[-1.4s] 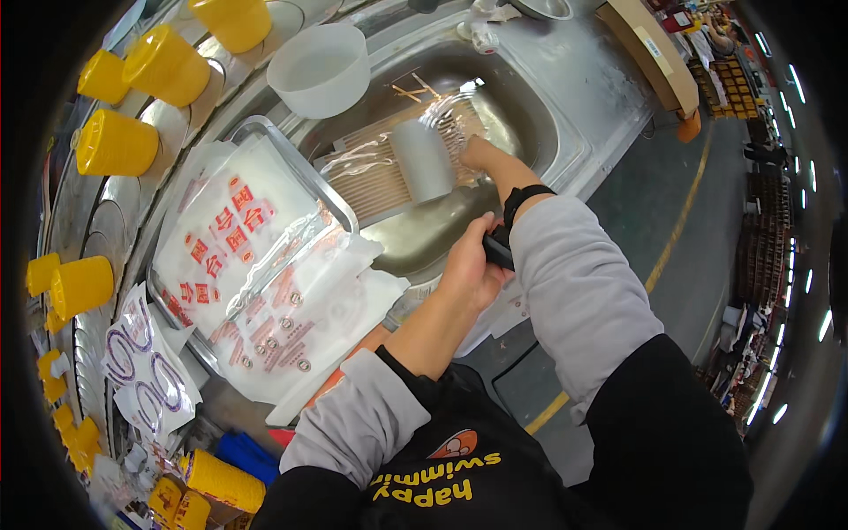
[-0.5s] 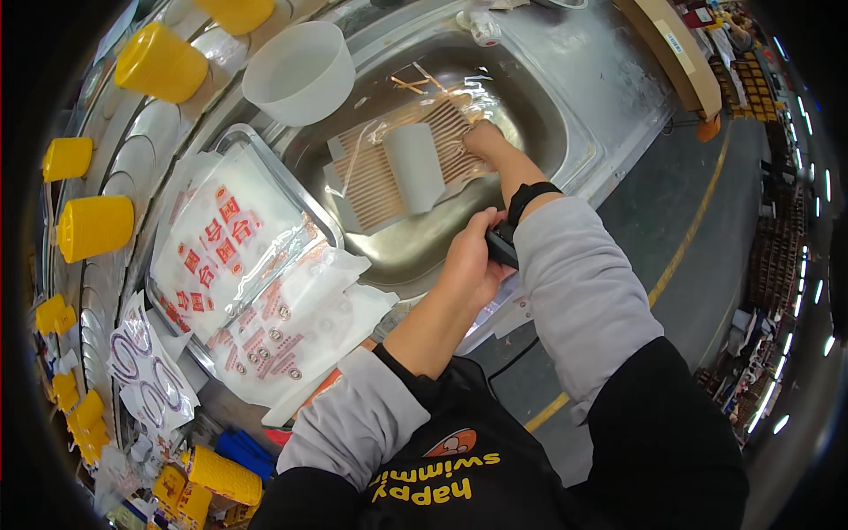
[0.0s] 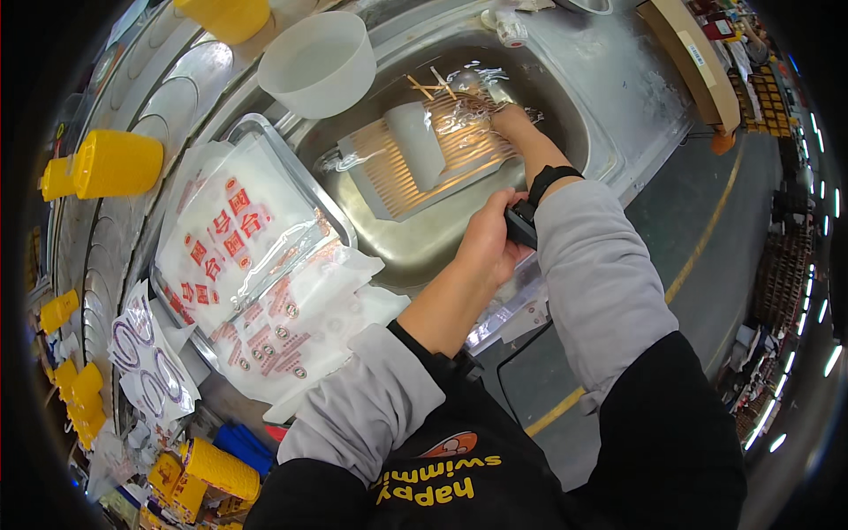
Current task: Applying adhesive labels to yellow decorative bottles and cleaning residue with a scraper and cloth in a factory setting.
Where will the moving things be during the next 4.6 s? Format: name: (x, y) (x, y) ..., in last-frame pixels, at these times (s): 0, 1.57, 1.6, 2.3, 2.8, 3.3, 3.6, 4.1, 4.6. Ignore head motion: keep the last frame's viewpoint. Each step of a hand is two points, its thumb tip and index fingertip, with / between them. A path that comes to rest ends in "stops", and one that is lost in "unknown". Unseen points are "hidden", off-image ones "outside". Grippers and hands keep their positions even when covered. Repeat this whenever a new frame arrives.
copper-striped decal sheets: (427, 150) (559, 136) (563, 136) (192, 480) (250, 363) (341, 390) (367, 373) stops
white decal sheet with round emblems and red text: (302, 331) (302, 331) (302, 331) (302, 331) (302, 331) (302, 331) (302, 331) (289, 330) (268, 313)
left hand: (505, 188)/(528, 195) (575, 210)/(556, 114) (571, 187)/(560, 88) (75, 368)/(88, 295) (177, 412)/(181, 378) (295, 417)/(299, 395) (273, 399)/(260, 375) (236, 366)/(241, 352) (225, 354)/(224, 333)
right hand: (484, 116)/(493, 116) (606, 89)/(585, 64) (606, 86)/(581, 60) (519, 250)/(525, 147) (426, 322)/(413, 284) (427, 354)/(415, 333) (442, 348)/(431, 330) (439, 345)/(424, 329) (436, 342)/(421, 324)

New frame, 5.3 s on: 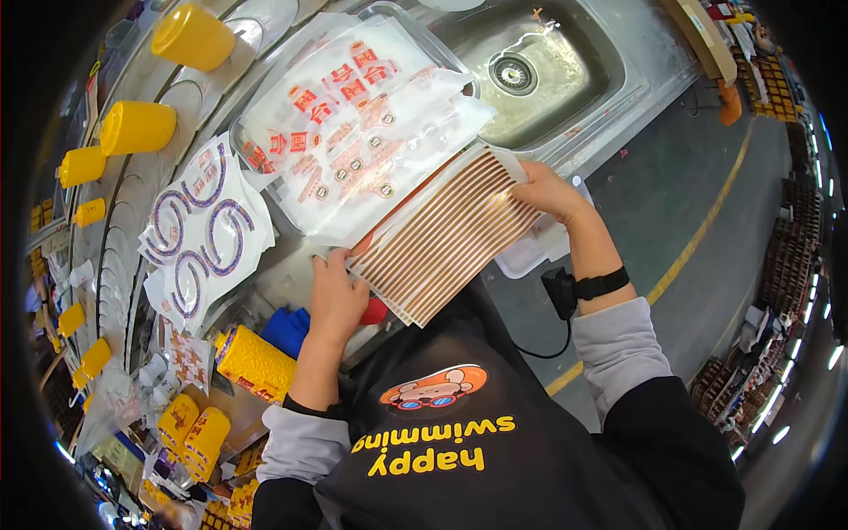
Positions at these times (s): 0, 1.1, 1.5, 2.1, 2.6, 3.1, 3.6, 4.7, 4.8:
thin copper decal strip: hidden hidden (540, 30) (517, 18) (449, 98) (357, 240) (296, 371) (304, 366) (306, 364)
left hand: (355, 279)/(345, 251) (349, 268)/(341, 241) (321, 299)/(311, 270) (299, 315)/(297, 287) (280, 417)/(262, 399) (293, 396)/(267, 400) (302, 392)/(287, 399) (302, 378)/(254, 393) (306, 376)/(257, 393)
right hand: (513, 192)/(496, 180) (538, 157)/(528, 145) (555, 57)/(551, 54) (540, 16)/(520, 5) (469, 149)/(417, 107) (328, 391)/(299, 381) (312, 374)/(284, 363) (322, 368)/(290, 358) (323, 367)/(292, 356)

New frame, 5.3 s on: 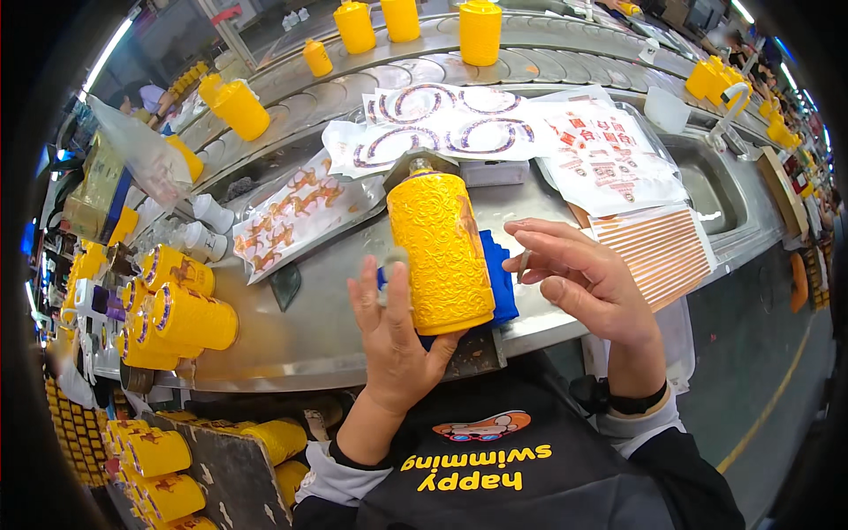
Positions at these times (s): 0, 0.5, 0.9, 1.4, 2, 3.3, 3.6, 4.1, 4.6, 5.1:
thin copper decal strip: (522, 265) (526, 269) (538, 284) (521, 287) (524, 281) (562, 245) (511, 281) (508, 299) (481, 336) (460, 338)
left hand: (461, 327)/(396, 268) (443, 329)/(386, 281) (443, 330)/(412, 276) (442, 323)/(398, 264) (445, 327)/(385, 275) (463, 324)/(461, 314) (507, 319)/(493, 296) (477, 317)/(473, 308) (454, 346)/(449, 338) (455, 356)/(451, 329)
right hand: (545, 285)/(519, 239) (557, 291)/(528, 235) (576, 273)/(560, 230) (535, 301)/(533, 293) (531, 313)/(526, 299) (533, 298)/(532, 295) (551, 283)/(517, 280) (545, 309)/(527, 286) (505, 340)/(511, 329) (481, 342)/(489, 330)

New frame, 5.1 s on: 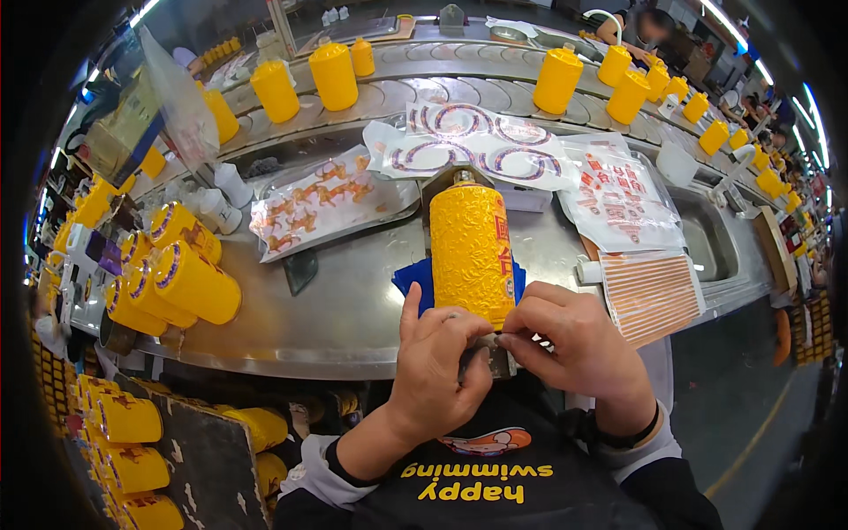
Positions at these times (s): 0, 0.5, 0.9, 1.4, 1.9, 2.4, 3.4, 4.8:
thin copper decal strip: (490, 338) (478, 326) (503, 322) (493, 331) (478, 340) (471, 328) (477, 329) (491, 329)
left hand: (480, 356)/(484, 327) (496, 355)/(484, 307) (473, 352)/(463, 307) (477, 342)/(479, 338) (452, 357)/(443, 350) (428, 322)/(424, 331) (434, 322)/(428, 316) (462, 325)/(433, 298)
right hand: (510, 343)/(520, 332) (491, 334)/(510, 322) (500, 324)/(523, 326) (513, 326)/(533, 324) (508, 342)/(528, 343) (511, 327)/(532, 336) (518, 324)/(535, 333) (528, 323)/(536, 327)

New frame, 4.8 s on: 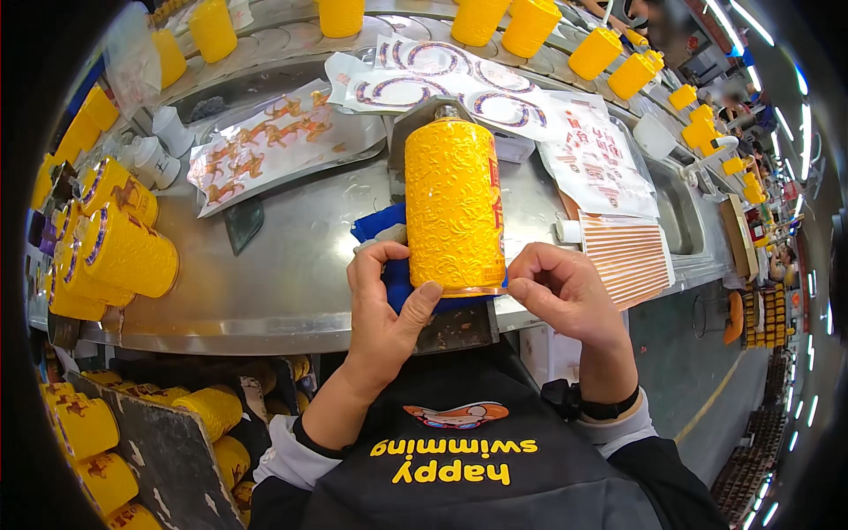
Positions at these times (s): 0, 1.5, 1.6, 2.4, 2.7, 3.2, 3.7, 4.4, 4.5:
yellow embossed bottle with red characters: (454, 205) (454, 207) (454, 207) (448, 206) (448, 206) (463, 204) (473, 202) stops
thin copper decal strip: (472, 291) (474, 290) (474, 290) (461, 291) (459, 292) (478, 290) (499, 292) stops
left hand: (438, 286)/(401, 254) (444, 290)/(399, 251) (444, 289)/(399, 251) (421, 315)/(412, 311) (415, 318)/(408, 312) (432, 319)/(441, 318) (454, 329)/(475, 324) stops
right hand: (514, 286)/(521, 290) (519, 266)/(511, 288) (519, 267)/(511, 288) (492, 290)/(519, 285) (491, 292)/(519, 286) (512, 290)/(511, 286) (528, 295)/(527, 291) (536, 296)/(535, 291) (537, 293)/(538, 293)

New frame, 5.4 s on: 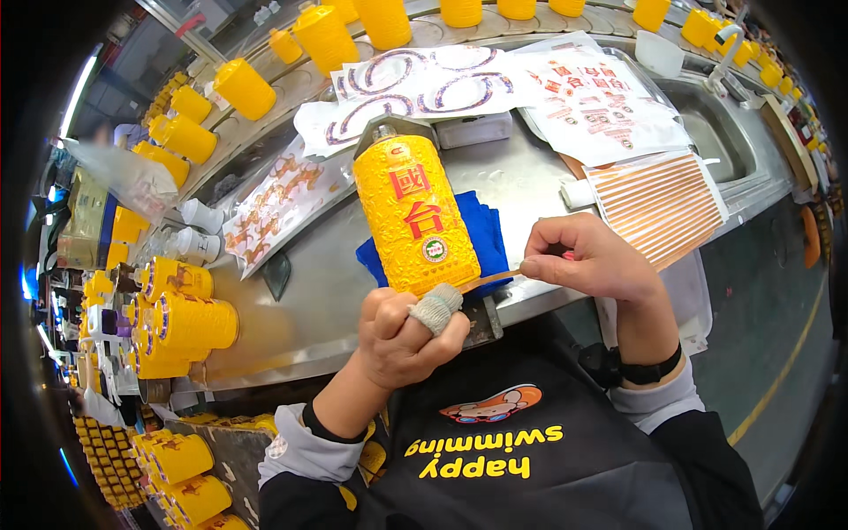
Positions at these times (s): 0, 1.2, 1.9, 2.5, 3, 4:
thin copper decal strip: (488, 280) (482, 281) (477, 283) (474, 284) (468, 287) (466, 289)
right hand: (525, 271)/(533, 269) (516, 270)/(524, 270) (507, 269)/(518, 271) (500, 270)/(514, 271) (497, 273)/(506, 274) (496, 281)/(503, 277)

